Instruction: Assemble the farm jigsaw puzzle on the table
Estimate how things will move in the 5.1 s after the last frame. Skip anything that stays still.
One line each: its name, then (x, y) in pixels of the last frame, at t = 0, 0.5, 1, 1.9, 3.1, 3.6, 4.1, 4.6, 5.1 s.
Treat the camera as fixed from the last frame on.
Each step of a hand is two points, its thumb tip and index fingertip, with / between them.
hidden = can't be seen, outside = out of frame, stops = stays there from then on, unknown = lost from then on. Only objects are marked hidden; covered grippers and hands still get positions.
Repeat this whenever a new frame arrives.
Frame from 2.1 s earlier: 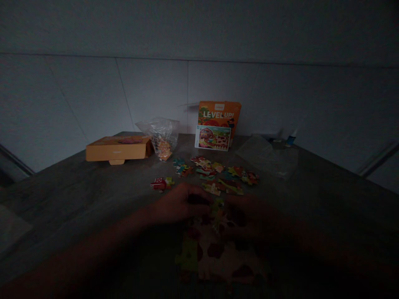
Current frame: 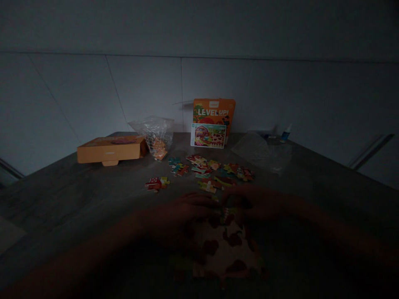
assembled cow puzzle section: (211, 243) (199, 234) stops
cow-patterned puzzle piece: (228, 218) (219, 207) (216, 208) (215, 209) (218, 235) (216, 210) (217, 215) stops
left hand: (205, 259)/(226, 217) (206, 226)/(208, 217) (204, 225)/(214, 207) (203, 224)/(213, 209) (204, 215)/(209, 220) (203, 209)/(208, 209) (203, 212)/(207, 210) (203, 211)/(208, 209) (188, 204)/(203, 201)
right hand: (234, 221)/(222, 208) (221, 209)/(216, 200) (220, 208)/(211, 199) (219, 211)/(215, 205) (227, 238)/(246, 240) (219, 205)/(229, 211) (219, 210)/(229, 214) stops

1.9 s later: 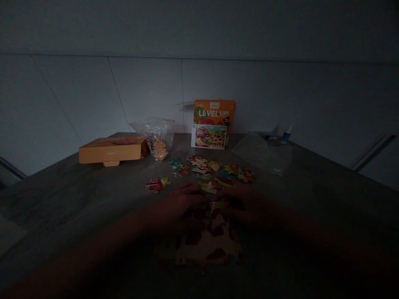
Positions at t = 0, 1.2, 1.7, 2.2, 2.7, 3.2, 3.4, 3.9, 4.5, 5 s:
cow-patterned puzzle piece: (216, 210) (219, 235) (217, 211) (218, 215) stops
left hand: (204, 225)/(214, 210) (204, 216)/(209, 220) (203, 210)/(209, 209) (204, 213)/(207, 211) (203, 212)/(209, 210) (189, 205)/(203, 202) (173, 192)/(188, 188) (176, 193)/(187, 191) (191, 210)/(206, 215) (192, 215)/(205, 218)
right hand: (219, 212)/(215, 205) (227, 239)/(247, 241) (220, 206)/(230, 212) (219, 211)/(230, 215) (218, 212)/(231, 215) (218, 212)/(229, 213) (220, 212)/(231, 213) (219, 212)/(230, 212) (218, 213)/(229, 212) (219, 214)/(223, 210)

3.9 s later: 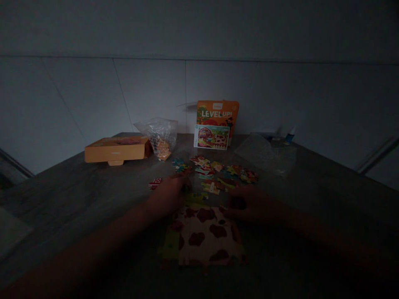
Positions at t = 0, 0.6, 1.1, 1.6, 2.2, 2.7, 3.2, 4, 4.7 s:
left hand: (179, 193)/(190, 191) (194, 210)/(210, 215) (195, 214)/(209, 218) (198, 218)/(211, 223) (196, 218)/(211, 224) (197, 218)/(212, 225) (203, 224)/(220, 232) (199, 213)/(210, 221) (197, 212)/(209, 217)
right hand: (222, 213)/(233, 213) (221, 213)/(232, 212) (223, 215)/(226, 211) (222, 215)/(226, 211) (222, 215)/(226, 211) (220, 218)/(227, 212) (221, 219)/(225, 211) (221, 224)/(222, 215) (219, 236)/(221, 229)

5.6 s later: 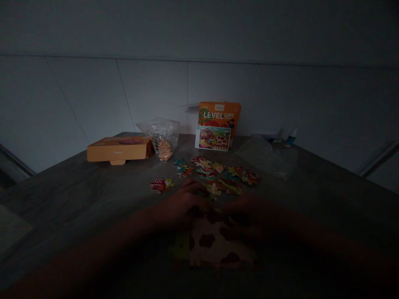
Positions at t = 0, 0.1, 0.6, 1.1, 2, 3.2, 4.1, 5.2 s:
yellow-striped brown puzzle piece: (231, 188) (231, 188) (230, 189) (228, 191) (214, 193) (207, 186) (211, 198) (169, 168)
left hand: (199, 216)/(214, 216) (199, 217)/(214, 215) (200, 217)/(212, 214) (200, 211)/(215, 207) (206, 202)/(211, 186) (200, 194)/(204, 181) (203, 206)/(212, 196) (172, 173)/(171, 165)
right hand: (226, 237)/(228, 231) (227, 237)/(232, 230) (227, 196)/(223, 187) (227, 193)/(223, 186) (221, 205)/(216, 188) (229, 191)/(217, 173) (224, 202)/(211, 192) (229, 189)/(222, 183)

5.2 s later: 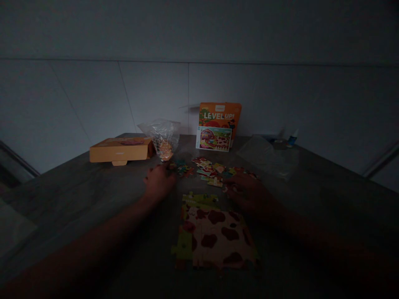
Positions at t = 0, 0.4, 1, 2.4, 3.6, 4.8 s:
pale green and cream puzzle piece: (230, 189) (230, 189) (230, 191) (212, 185) (206, 187) (203, 184)
left hand: (172, 174)/(172, 165) (178, 183)/(176, 171) (186, 186)/(190, 177) (198, 198)/(204, 199) (196, 195)/(203, 196) (195, 193)/(202, 191)
right hand: (229, 190)/(222, 183) (229, 189)/(222, 182) (230, 187)/(225, 183) (221, 194)/(217, 189) (222, 197)/(212, 192) (222, 202)/(208, 197)

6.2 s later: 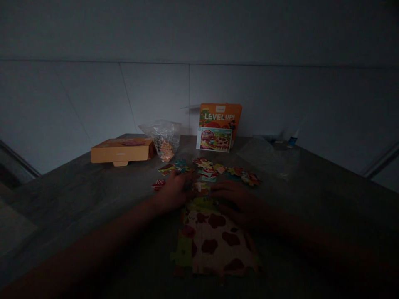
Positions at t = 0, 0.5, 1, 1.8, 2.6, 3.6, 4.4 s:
pale green and cream puzzle piece: (202, 188) (197, 184) (194, 179) (210, 194) (214, 204) stops
left hand: (196, 192)/(200, 178) (193, 188)/(192, 178) (191, 185)/(185, 179) (208, 207)/(214, 186) (202, 205)/(209, 198) (200, 206)/(206, 201) (202, 202)/(214, 198)
right hand: (220, 206)/(208, 198) (221, 208)/(210, 203) (221, 209)/(210, 202) (221, 202)/(213, 189) (220, 198)/(213, 192) (222, 197)/(212, 192) (222, 197)/(216, 194)

